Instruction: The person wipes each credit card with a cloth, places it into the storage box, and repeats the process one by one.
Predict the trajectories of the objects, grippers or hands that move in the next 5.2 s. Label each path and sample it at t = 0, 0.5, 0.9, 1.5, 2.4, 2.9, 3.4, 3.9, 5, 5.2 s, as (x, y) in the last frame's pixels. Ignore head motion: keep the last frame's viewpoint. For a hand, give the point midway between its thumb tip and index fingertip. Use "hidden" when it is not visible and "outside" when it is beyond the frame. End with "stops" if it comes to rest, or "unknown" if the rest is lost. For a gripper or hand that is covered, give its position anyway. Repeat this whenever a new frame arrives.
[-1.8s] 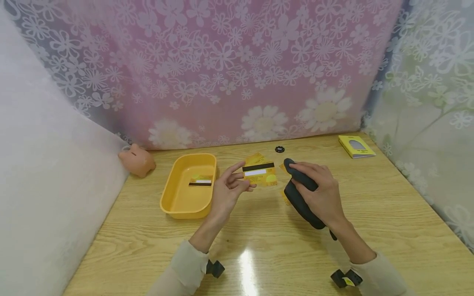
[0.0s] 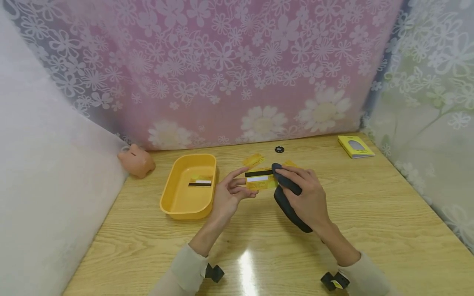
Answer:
black cleaning cloth: (289, 197) (285, 199) (265, 204) (276, 202) (288, 200) (271, 205) (301, 200) (341, 197) (357, 198) (356, 197)
yellow credit card: (261, 180) (260, 177) (266, 176) (262, 180) (260, 179) (264, 178) (260, 182) (223, 171) (201, 180) (202, 181)
left hand: (255, 178) (254, 177) (258, 177) (258, 179) (253, 179) (258, 181) (252, 181) (216, 170) (198, 175) (198, 173)
right hand: (283, 178) (279, 179) (258, 188) (269, 185) (282, 182) (264, 191) (294, 182) (333, 176) (347, 178) (346, 177)

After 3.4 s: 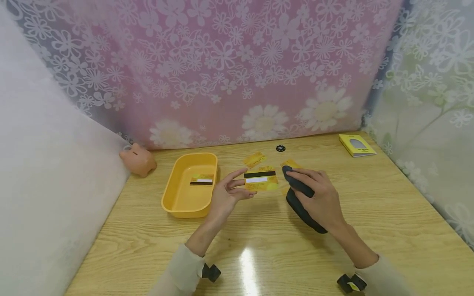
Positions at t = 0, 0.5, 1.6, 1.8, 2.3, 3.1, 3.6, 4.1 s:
black cleaning cloth: (301, 199) (342, 195) (358, 197) (357, 195) (352, 195) (327, 188) (322, 187) (322, 190)
yellow credit card: (261, 181) (224, 170) (202, 179) stops
yellow credit card: (267, 169) (267, 169) (267, 169) (267, 169) (267, 169) (267, 169) (269, 175) (265, 183)
left hand: (253, 180) (217, 169) (199, 174) (199, 172) (202, 167) (271, 166) (275, 173) (270, 183)
right hand: (295, 181) (334, 175) (348, 177) (347, 176) (343, 176) (324, 168) (319, 167) (319, 169)

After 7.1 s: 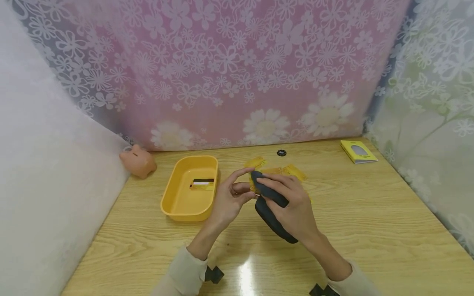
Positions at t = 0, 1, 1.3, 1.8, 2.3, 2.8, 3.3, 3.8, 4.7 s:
black cleaning cloth: (272, 207) (279, 209) (265, 212) (273, 210) (295, 207) (287, 211) (262, 211) (277, 207) (299, 200)
yellow credit card: (267, 177) (265, 178) (270, 177) (266, 181) (264, 183) (264, 183) (266, 180) (264, 183) (257, 181)
left hand: (260, 181) (259, 179) (262, 180) (260, 183) (258, 184) (259, 183) (259, 183) (259, 183) (250, 177)
right hand: (266, 189) (273, 190) (259, 194) (267, 192) (291, 187) (281, 192) (256, 194) (270, 188) (296, 180)

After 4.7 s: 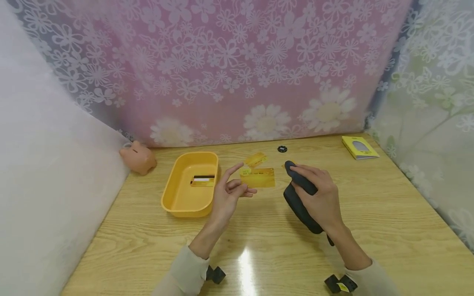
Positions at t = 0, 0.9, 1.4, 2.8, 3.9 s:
black cleaning cloth: (300, 197) (300, 197) (301, 198) (281, 203) (283, 202)
right hand: (297, 176) (297, 176) (298, 176) (276, 183) (278, 183)

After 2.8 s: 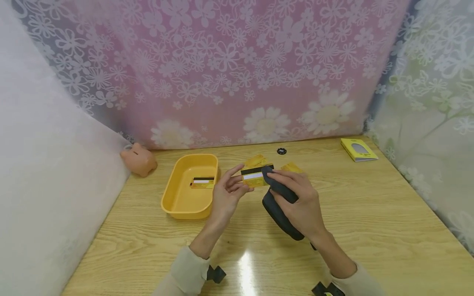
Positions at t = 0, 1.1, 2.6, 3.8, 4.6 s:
black cleaning cloth: (280, 204) (281, 204) (269, 208) (289, 203) (288, 209)
yellow credit card: (258, 176) (260, 179) (268, 176) (254, 181) (238, 178)
left hand: (253, 175) (256, 178) (261, 178) (248, 181) (232, 178)
right hand: (275, 184) (277, 184) (263, 189) (287, 183) (284, 188)

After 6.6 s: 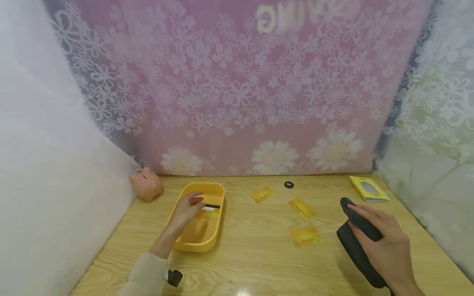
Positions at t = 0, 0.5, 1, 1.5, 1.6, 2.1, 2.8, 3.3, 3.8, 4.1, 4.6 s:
black cleaning cloth: (358, 242) (361, 245) (358, 244) (353, 242) (354, 241) (346, 237) (310, 239) (271, 242) (272, 242) (286, 240) (308, 237)
yellow credit card: (306, 236) (306, 236) (307, 236) (309, 242) (307, 242) (303, 239) (271, 207) (274, 208) (276, 211) (267, 215) (264, 214)
left hand: (210, 197) (286, 217) (307, 237) (306, 245) (307, 245) (302, 235) (268, 205) (264, 209) (266, 212) (263, 212) (256, 210)
right hand: (354, 215) (357, 216) (352, 215) (351, 218) (351, 218) (343, 217) (306, 218) (267, 223) (269, 222) (283, 218) (304, 213)

